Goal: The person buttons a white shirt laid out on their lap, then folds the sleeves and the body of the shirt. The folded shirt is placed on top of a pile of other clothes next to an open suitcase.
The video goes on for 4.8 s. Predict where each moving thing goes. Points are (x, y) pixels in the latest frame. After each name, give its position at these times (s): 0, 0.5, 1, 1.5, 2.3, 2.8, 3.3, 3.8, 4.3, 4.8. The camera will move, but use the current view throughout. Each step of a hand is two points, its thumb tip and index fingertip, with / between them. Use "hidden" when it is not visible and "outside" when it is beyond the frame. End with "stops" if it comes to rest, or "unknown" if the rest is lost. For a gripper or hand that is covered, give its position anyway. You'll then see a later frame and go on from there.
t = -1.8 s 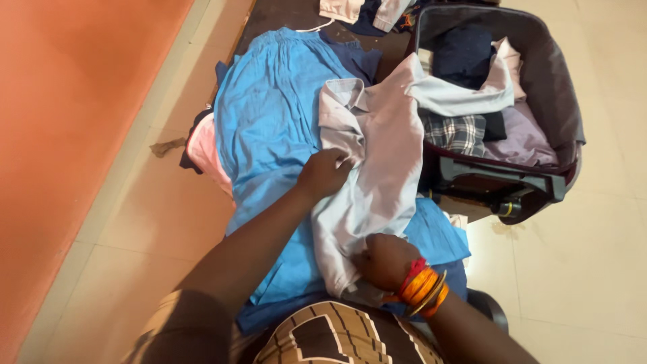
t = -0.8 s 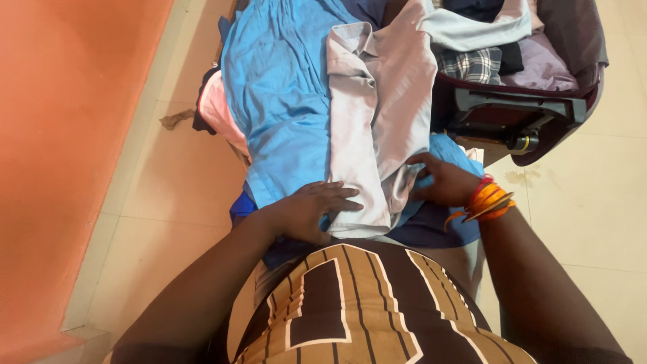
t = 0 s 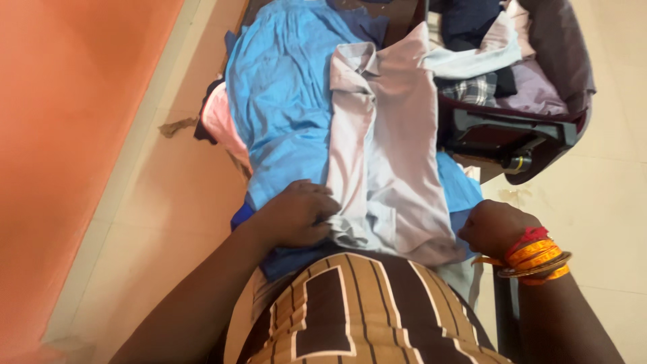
white collared shirt: (386, 147) (382, 167) (383, 165) (381, 152) (385, 143) stops
left hand: (326, 231)/(329, 222) (341, 188)/(364, 192) (350, 193)/(364, 199) (356, 150)/(370, 150) (357, 195)/(357, 194) (349, 192)/(346, 185) (362, 206)/(364, 197) (355, 203)/(356, 196) (356, 200)/(363, 199) (358, 210)/(358, 197)
right hand: (465, 232)/(480, 237) (500, 74)/(492, 77) (512, 40)/(505, 43) (395, 205)/(391, 197) (363, 206)/(371, 186) (368, 212)/(362, 205) (373, 204)/(377, 193) (370, 203)/(375, 194) (369, 209)/(370, 200) (367, 206)/(363, 189)

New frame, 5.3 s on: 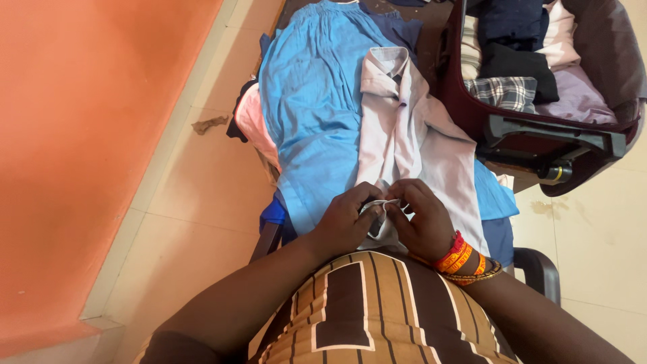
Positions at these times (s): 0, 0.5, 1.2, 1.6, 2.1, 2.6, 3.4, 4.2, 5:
left hand: (379, 208)/(379, 198) (376, 204)/(374, 196) (362, 206)/(364, 196) (351, 236)/(335, 231) (363, 193)/(361, 188) (365, 188)/(361, 185) (362, 184)/(357, 179) (372, 197)/(375, 194) (373, 209)/(374, 201)
right hand: (388, 207)/(390, 196) (386, 210)/(387, 197) (401, 192)/(399, 186) (380, 212)/(381, 204) (378, 204)/(379, 199) (371, 215)/(377, 207) (374, 206)/(380, 201) (380, 206)/(380, 203) (384, 208)/(390, 205)

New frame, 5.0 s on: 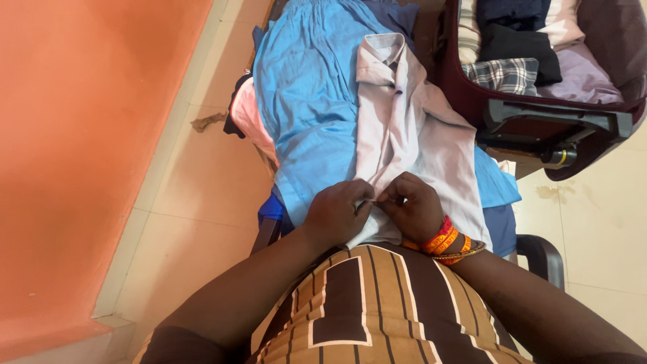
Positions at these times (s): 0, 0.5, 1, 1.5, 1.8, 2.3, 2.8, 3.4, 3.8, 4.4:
left hand: (370, 205)/(370, 197) (364, 192)/(367, 180) (374, 199)/(375, 186) (372, 201)/(370, 192) (376, 202)/(368, 195) (369, 195)/(369, 191) (372, 194)/(371, 192) (373, 201)/(373, 195) (373, 197)/(378, 194) (378, 196)/(382, 194)

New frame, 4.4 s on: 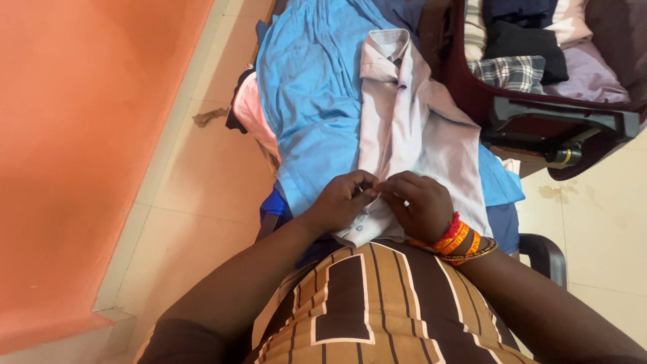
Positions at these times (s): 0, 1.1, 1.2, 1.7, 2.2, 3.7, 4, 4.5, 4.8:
white collared shirt: (410, 138) (408, 143) (409, 150) (401, 152) (396, 149) (376, 150) (378, 154) (382, 156) (373, 160)
left hand: (378, 193)/(381, 191) (433, 186)/(427, 171) (431, 220)/(434, 194) (434, 201)/(421, 198) (426, 180)/(412, 171) (345, 206)/(386, 188) (356, 245)/(392, 227) (365, 232)/(385, 206) (370, 227)/(367, 220)
right hand: (383, 194)/(381, 188) (445, 162)/(441, 159) (468, 166)/(458, 163) (452, 139)/(465, 144) (439, 140)/(443, 135) (432, 212)/(406, 196) (423, 237)/(397, 223) (423, 248)/(400, 222) (426, 226)/(412, 223)

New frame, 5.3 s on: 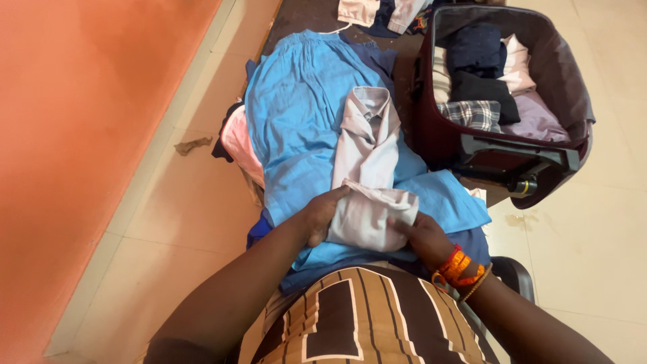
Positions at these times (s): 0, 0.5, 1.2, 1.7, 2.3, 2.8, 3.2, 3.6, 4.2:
white collared shirt: (369, 177) (373, 172) (368, 181) (368, 200) (371, 194) (384, 224) (375, 214) (385, 224) (391, 227)
left hand: (346, 188)/(365, 203) (340, 206)/(332, 164) (340, 223)/(346, 213) (345, 213)/(347, 210) (328, 235)/(362, 213) (354, 209)/(358, 198) (356, 202)/(335, 184) (361, 206)/(368, 208) (353, 205)/(366, 207)
right hand: (392, 220)/(385, 216) (414, 209)/(422, 203) (406, 234)/(397, 226) (402, 219)/(389, 221) (405, 264)/(402, 230) (430, 224)/(411, 223) (399, 215)/(396, 214) (418, 209)/(399, 210) (422, 220)/(417, 202)

